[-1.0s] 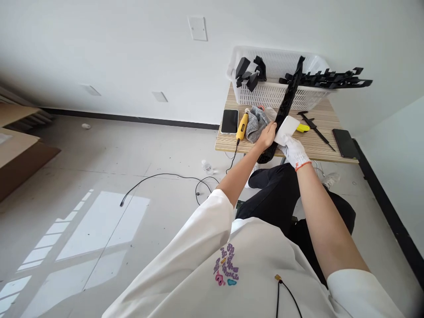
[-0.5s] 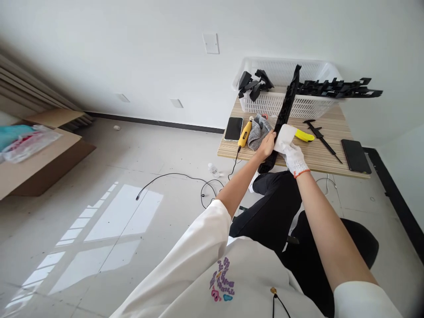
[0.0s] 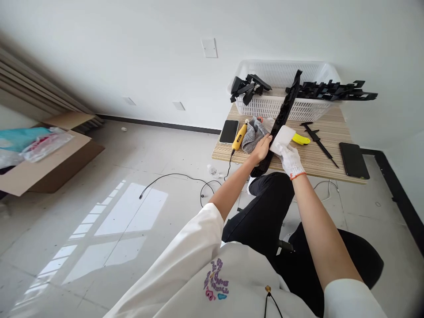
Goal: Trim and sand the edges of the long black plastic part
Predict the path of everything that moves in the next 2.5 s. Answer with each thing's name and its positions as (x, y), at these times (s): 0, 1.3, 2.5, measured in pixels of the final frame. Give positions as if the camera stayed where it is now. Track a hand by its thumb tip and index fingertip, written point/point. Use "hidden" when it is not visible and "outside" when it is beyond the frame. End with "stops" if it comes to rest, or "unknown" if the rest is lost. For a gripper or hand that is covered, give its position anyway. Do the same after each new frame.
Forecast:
left hand: (270, 137)/(272, 132) (269, 132)/(274, 138) (270, 131)/(276, 141)

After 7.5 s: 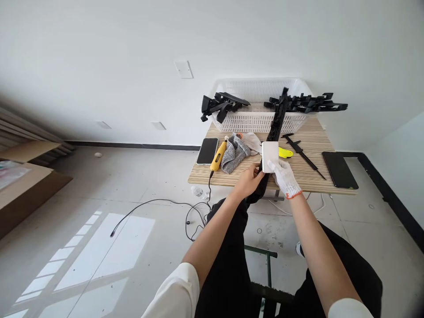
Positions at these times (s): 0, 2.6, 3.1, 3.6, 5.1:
long black plastic part: (274, 137) (283, 142) (283, 142) (283, 142) (275, 140)
white sanding block: (270, 156) (274, 171) (273, 171) hidden (278, 172)
right hand: (267, 160)/(265, 163) (272, 179)/(271, 184) (271, 180)/(270, 184) unknown

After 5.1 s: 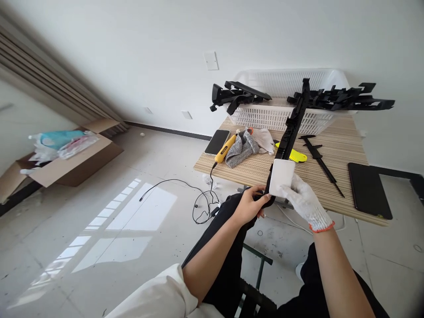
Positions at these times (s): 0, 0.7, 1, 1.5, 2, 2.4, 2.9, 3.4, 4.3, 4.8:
long black plastic part: (288, 141) (284, 138) (283, 137) (281, 137) (283, 137) (280, 137) (279, 137) (280, 140) stops
white sanding block: (282, 178) (280, 176) (284, 168) (284, 166) (282, 169) (282, 169) (281, 168) (298, 162) (316, 175) (330, 196)
left hand: (271, 193)/(269, 193) (277, 194)/(272, 191) (273, 192)/(273, 189) (271, 191)/(275, 181) (274, 193)/(278, 182) (276, 192)/(279, 183) (277, 192)/(280, 184) (275, 192)/(276, 186) stops
right hand: (281, 183)/(277, 177) (279, 181)/(274, 175) (279, 175)/(274, 175) (276, 176)/(271, 177) (279, 175)/(274, 180) (281, 172)/(278, 181) (278, 170)/(277, 179) (294, 165)/(291, 170) (311, 181)/(324, 171) (336, 204)/(328, 203)

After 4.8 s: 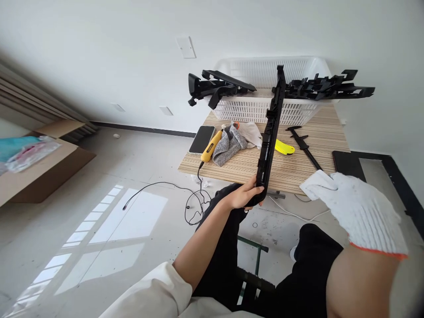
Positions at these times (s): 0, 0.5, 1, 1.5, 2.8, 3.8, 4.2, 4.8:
white sanding block: (318, 185) (299, 166) (275, 172) (274, 169) (272, 163) (273, 166) stops
right hand: (324, 193)/(316, 193) (291, 171)/(301, 167) (268, 168)/(266, 168) (269, 163)/(267, 166) (270, 155)/(268, 171) (271, 155)/(272, 171) (273, 156)/(273, 171) (274, 158)/(273, 175)

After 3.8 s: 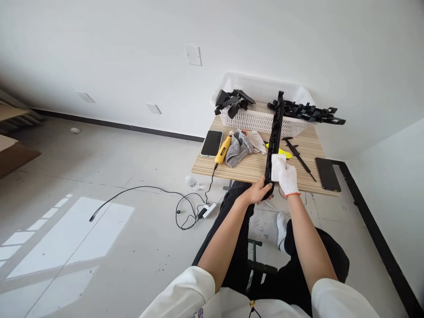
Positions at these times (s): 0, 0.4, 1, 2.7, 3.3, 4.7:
long black plastic part: (274, 141) (275, 142) (275, 142) (276, 141) (275, 140) (283, 141)
white sanding block: (278, 167) (278, 170) (279, 167) (276, 169) (276, 169) (277, 181)
left hand: (273, 184)/(273, 181) (274, 184)/(273, 182) (273, 185)/(273, 182) (271, 179)/(274, 180) (272, 180)/(274, 178) (275, 187)/(272, 191)
right hand: (278, 159)/(276, 171) (279, 159)/(277, 172) (280, 161)/(278, 174) (271, 165)/(269, 169) stops

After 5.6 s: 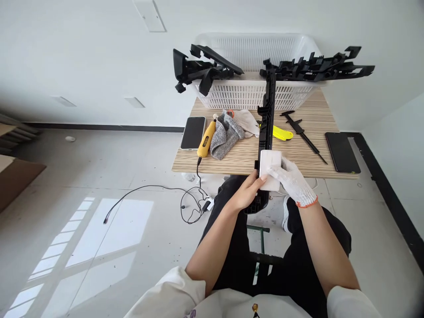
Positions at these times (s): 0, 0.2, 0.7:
long black plastic part: (267, 129) (265, 131) (296, 115)
white sanding block: (270, 170) (267, 170) (277, 184)
right hand: (265, 167)/(262, 160) (264, 167)/(261, 163) (269, 181)/(271, 183)

